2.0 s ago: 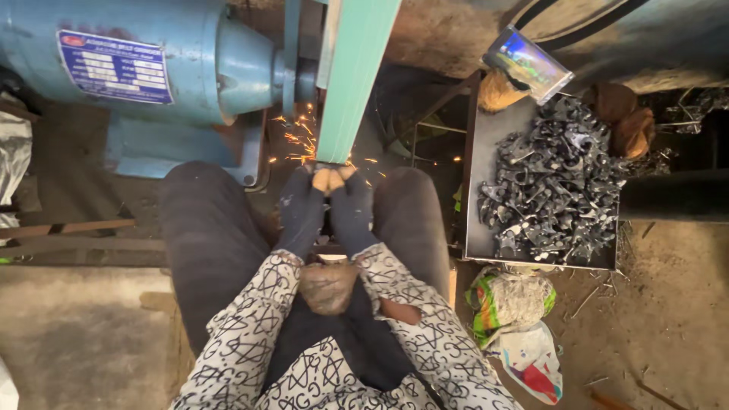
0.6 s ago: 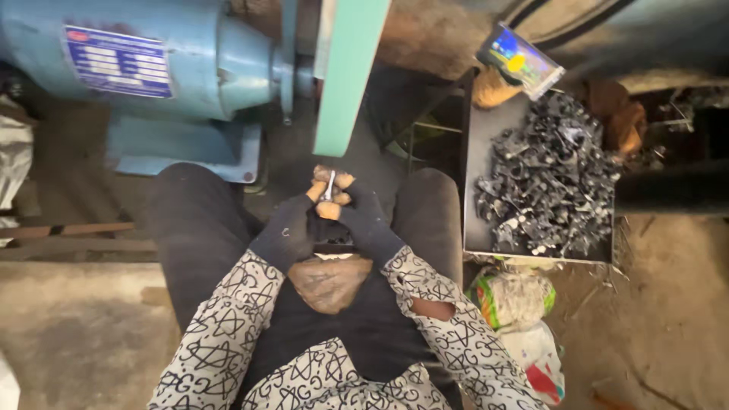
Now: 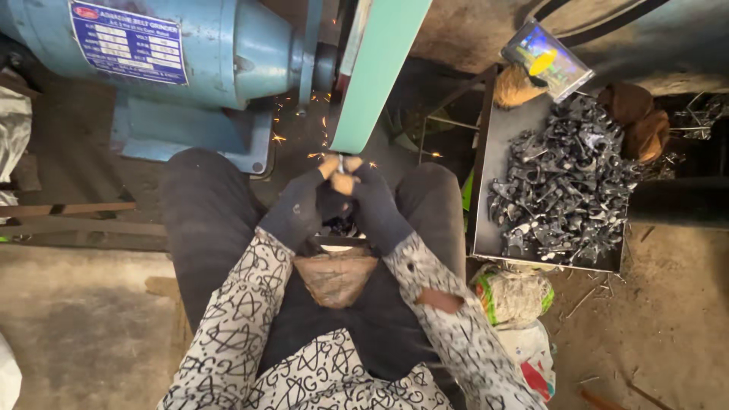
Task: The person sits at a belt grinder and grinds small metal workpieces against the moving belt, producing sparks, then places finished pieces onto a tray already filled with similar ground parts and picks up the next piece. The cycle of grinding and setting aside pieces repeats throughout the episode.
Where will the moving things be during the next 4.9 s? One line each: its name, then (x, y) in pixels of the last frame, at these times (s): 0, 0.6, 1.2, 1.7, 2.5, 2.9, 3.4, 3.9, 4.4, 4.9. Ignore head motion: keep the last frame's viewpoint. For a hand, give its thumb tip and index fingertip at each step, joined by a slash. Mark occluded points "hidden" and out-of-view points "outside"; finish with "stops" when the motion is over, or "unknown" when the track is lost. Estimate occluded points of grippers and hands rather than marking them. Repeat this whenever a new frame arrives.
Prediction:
small forked metal workpiece: hidden hidden (408, 163) (355, 176) (352, 159) (329, 148) (340, 175) (349, 152) (341, 151) (324, 150)
left hand: (327, 163)/(342, 164) (363, 193)/(352, 175) (380, 192)/(376, 164) (350, 182)/(355, 174) (342, 165)/(342, 158) (316, 146)/(317, 148) (327, 161)/(323, 167) (358, 156)/(356, 160) (341, 156)/(346, 155) (315, 156)/(326, 156)
right hand: (339, 175)/(335, 163) (417, 149)/(436, 136) (411, 160)/(416, 148) (355, 177)/(351, 182) (354, 165)/(354, 157) (327, 158)/(326, 148) (341, 185)/(344, 171) (360, 165)/(355, 169) (344, 162)/(335, 153) (327, 162)/(320, 158)

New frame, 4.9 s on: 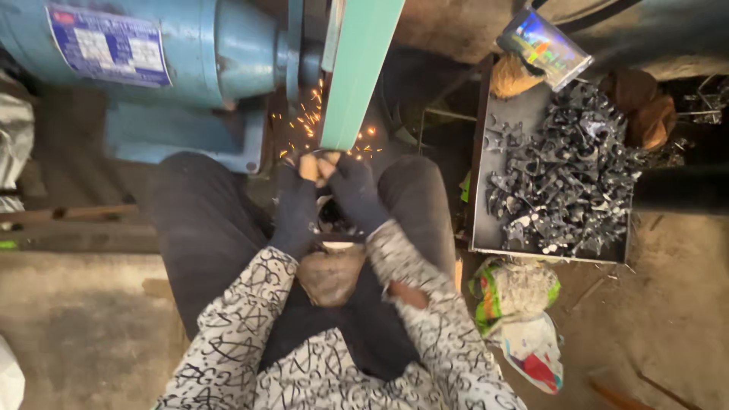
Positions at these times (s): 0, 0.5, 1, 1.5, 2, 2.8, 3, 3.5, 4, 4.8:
small forked metal workpiece: (318, 154) (339, 162) (333, 180) (335, 156) (333, 157) hidden hidden hidden hidden hidden
small forked metal workpiece: hidden hidden hidden hidden hidden hidden (386, 164) (339, 159) (353, 152) (317, 152)
left hand: (309, 160)/(320, 160) (322, 167)/(339, 162) (321, 175)/(336, 179) (324, 164)/(350, 164) (325, 161)/(331, 160) (371, 202)/(368, 192) (345, 177)/(354, 184) (333, 163)/(342, 162) (351, 161)/(351, 164) (307, 153)/(310, 155)
right hand: (322, 165)/(315, 162) (336, 176)/(324, 160) (326, 208)/(329, 167) (338, 166)/(334, 157) (339, 170)/(333, 161) (496, 118)/(506, 113) (399, 163)/(407, 154) (343, 164)/(338, 169) (362, 144)/(360, 130) (315, 160)/(319, 156)

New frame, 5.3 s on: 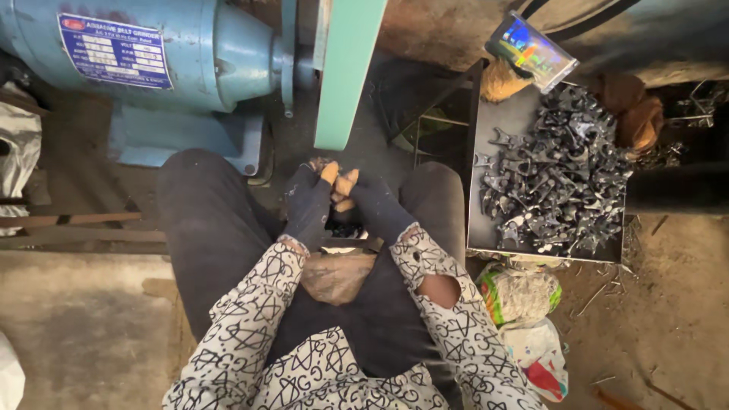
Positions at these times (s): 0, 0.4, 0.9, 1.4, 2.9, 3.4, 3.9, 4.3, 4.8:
small forked metal workpiece: (334, 178) (341, 159) (337, 156) (330, 166) (334, 166) hidden hidden hidden hidden
small forked metal workpiece: (483, 161) (483, 161) (483, 161) (483, 161) (483, 161) (429, 169) (359, 179) (330, 158) (342, 156)
left hand: (335, 167)/(335, 172) (345, 159)/(349, 166) (333, 161)/(333, 162) (327, 174)/(324, 174) (320, 165)/(332, 166) (354, 190)/(345, 175) (345, 187)/(347, 183) (324, 162)/(332, 164) (338, 165)/(339, 164)
right hand: (337, 181)/(334, 187) (345, 171)/(338, 171) (337, 162)/(332, 166) (329, 187)/(329, 166) (331, 175)/(328, 160) (432, 152)/(435, 135) (386, 162)/(385, 158) (336, 165)/(334, 167) (348, 155)/(347, 149)

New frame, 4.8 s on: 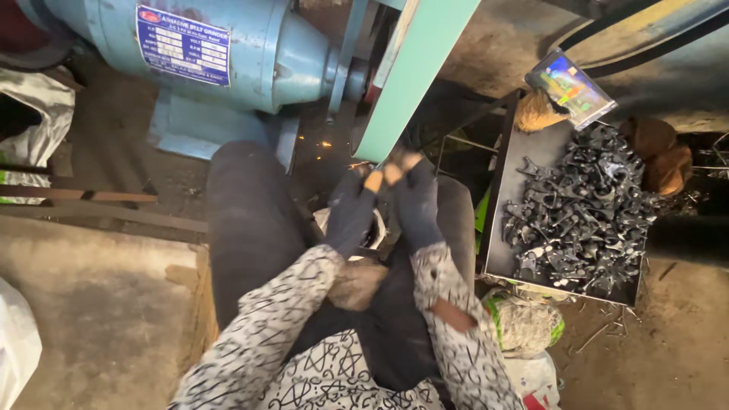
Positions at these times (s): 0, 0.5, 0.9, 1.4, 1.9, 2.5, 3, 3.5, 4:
small forked metal workpiece: (377, 169) (347, 159) (366, 191) (374, 170) (369, 168) (365, 182) (368, 189) (368, 170) (367, 170)
left hand: (373, 176)/(372, 175) (340, 158)/(339, 157) (357, 176)/(357, 178) (381, 171)/(382, 177) (368, 171)/(369, 171) (366, 192)/(361, 187) (358, 185)/(362, 184) (353, 179)/(378, 186) (360, 175)/(357, 176)
right hand: (382, 168)/(382, 162) (348, 167)/(347, 165) (367, 198)/(370, 187) (381, 181)/(377, 181) (370, 174)/(361, 172) (355, 210)/(355, 177) (359, 203)/(358, 176) (363, 184)/(356, 171) (372, 182)/(366, 173)

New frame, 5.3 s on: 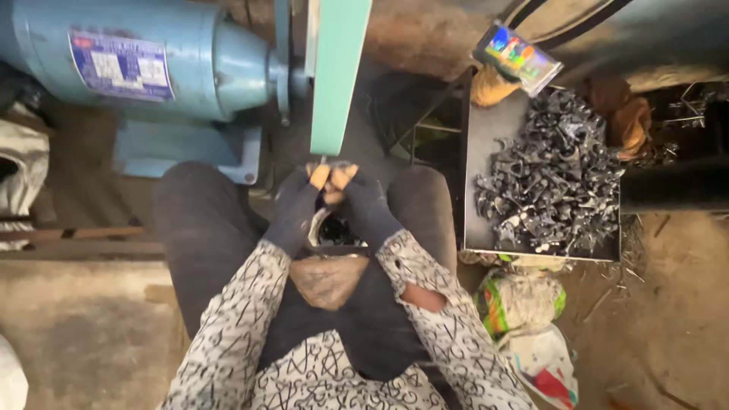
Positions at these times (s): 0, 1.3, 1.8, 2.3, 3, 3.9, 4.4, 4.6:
left hand: (321, 172)/(324, 170) (308, 169)/(316, 176) (340, 164)/(343, 166) (326, 166)/(333, 167) (326, 183)/(331, 179) (315, 174)/(341, 168) (324, 169)/(331, 174) (322, 169)/(319, 169)
right hand: (332, 173)/(327, 176) (323, 176)/(327, 169) (346, 173)/(344, 174) (330, 171)/(324, 168) (321, 201)/(319, 173) (321, 171)/(311, 163) (327, 180)/(323, 169) (327, 172)/(325, 172)

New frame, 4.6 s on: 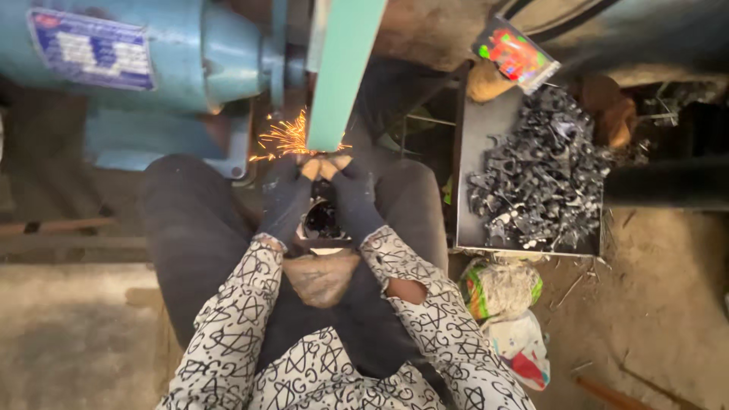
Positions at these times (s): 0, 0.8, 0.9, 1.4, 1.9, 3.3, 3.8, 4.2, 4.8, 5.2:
small forked metal workpiece: hidden hidden (364, 170) (324, 156) (339, 152) (336, 156) (319, 157) (309, 157) (328, 176) (324, 169)
left hand: (316, 163)/(312, 162) (348, 190)/(348, 185) (336, 172)/(345, 173) (321, 164)/(327, 160) (339, 162)/(338, 162) (337, 160)/(340, 168) (319, 160)/(324, 159) (305, 165)/(307, 162) (302, 167)/(330, 169) (298, 169)/(317, 165)
right hand: (321, 166)/(318, 166) (460, 126)/(455, 118) (392, 157)/(389, 149) (323, 164)/(318, 169) (347, 142)/(346, 129) (339, 168)/(334, 169) (320, 165)/(311, 161) (310, 163)/(306, 160) (321, 201)/(313, 167) (318, 185)/(309, 163)

